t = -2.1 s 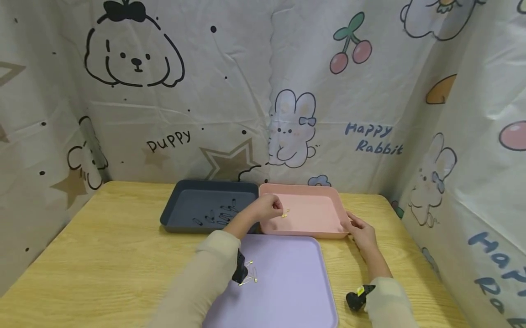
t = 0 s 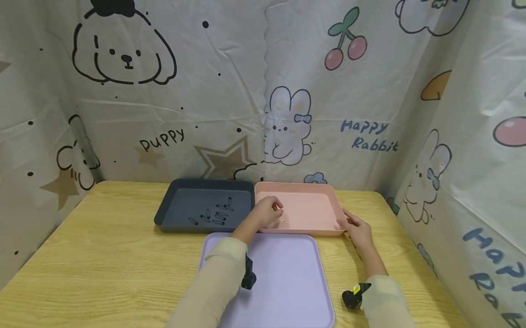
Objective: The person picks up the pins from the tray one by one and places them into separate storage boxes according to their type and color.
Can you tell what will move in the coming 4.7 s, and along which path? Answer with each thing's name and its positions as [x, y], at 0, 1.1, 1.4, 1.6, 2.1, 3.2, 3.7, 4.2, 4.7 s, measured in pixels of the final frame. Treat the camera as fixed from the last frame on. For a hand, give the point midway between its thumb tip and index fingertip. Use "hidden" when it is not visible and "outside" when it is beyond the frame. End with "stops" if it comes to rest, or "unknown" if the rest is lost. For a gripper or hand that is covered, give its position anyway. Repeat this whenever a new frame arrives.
gold safety pin: [240, 282] [240, 282] [240, 282] [240, 282] [240, 282] [241, 282] [244, 284] [240, 273] [254, 226]
left hand: [281, 209] [264, 221] [259, 228] [255, 234] [242, 268] [236, 281] [237, 279] [240, 261] [256, 219]

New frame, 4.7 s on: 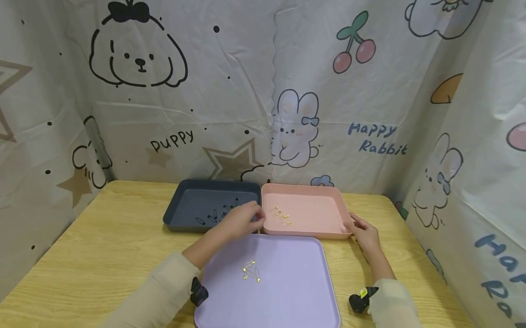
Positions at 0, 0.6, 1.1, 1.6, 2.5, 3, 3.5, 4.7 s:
gold safety pin: [261, 227] [278, 210] [280, 211] [284, 211] [288, 219] hidden hidden hidden
left hand: [263, 220] [278, 202] [279, 202] [282, 205] [288, 210] [288, 207] [280, 208] [244, 257]

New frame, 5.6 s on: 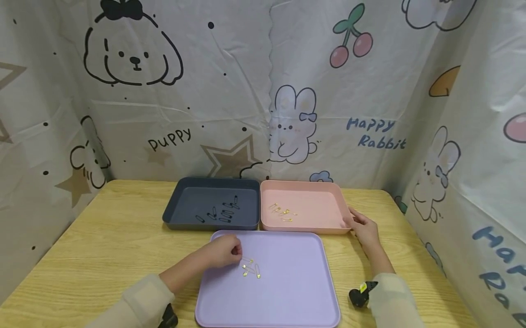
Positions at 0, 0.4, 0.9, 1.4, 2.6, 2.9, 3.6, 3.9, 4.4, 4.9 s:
gold safety pin: [247, 260] [248, 256] [259, 226] [272, 204] [284, 200] [286, 201] [290, 202] [288, 202] [284, 206] [279, 206]
left hand: [239, 255] [240, 253] [252, 228] [264, 207] [277, 205] [278, 205] [282, 205] [280, 205] [280, 205] [280, 201]

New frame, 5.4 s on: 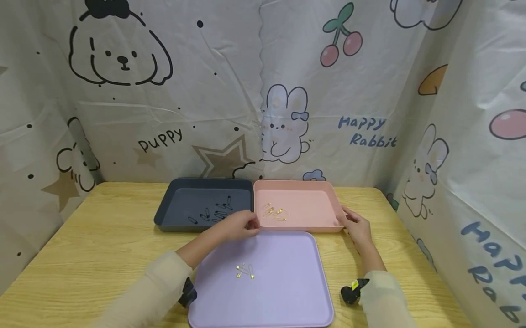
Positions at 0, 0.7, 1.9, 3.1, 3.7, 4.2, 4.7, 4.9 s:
gold safety pin: [240, 272] [238, 271] [260, 229] [280, 214] [281, 218] stops
left hand: [258, 229] [235, 269] [254, 231] [277, 207] [280, 210] stops

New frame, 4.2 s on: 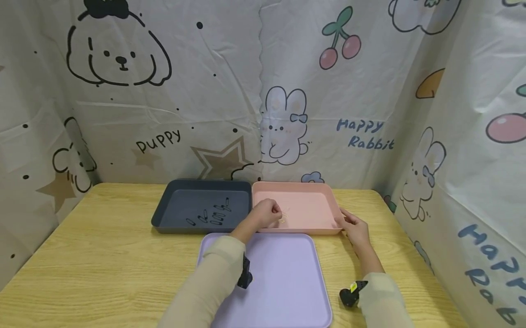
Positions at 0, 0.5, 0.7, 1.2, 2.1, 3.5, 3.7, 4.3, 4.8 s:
left hand: [278, 214] [281, 215] [280, 215] [277, 215] [278, 212] [258, 226] [250, 235] [233, 263] [232, 266]

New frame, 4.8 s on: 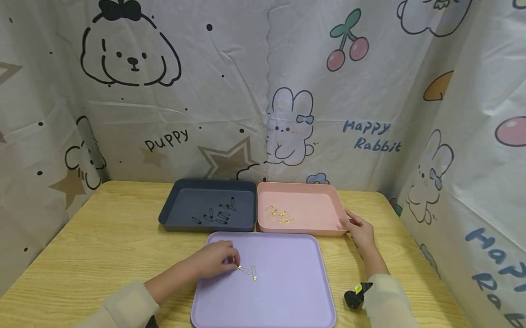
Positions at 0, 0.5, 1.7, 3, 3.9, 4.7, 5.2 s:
gold safety pin: [244, 271] [243, 272] [255, 226] [278, 204] stops
left hand: [237, 264] [236, 265] [250, 226] [272, 203] [276, 203] [278, 202] [280, 199]

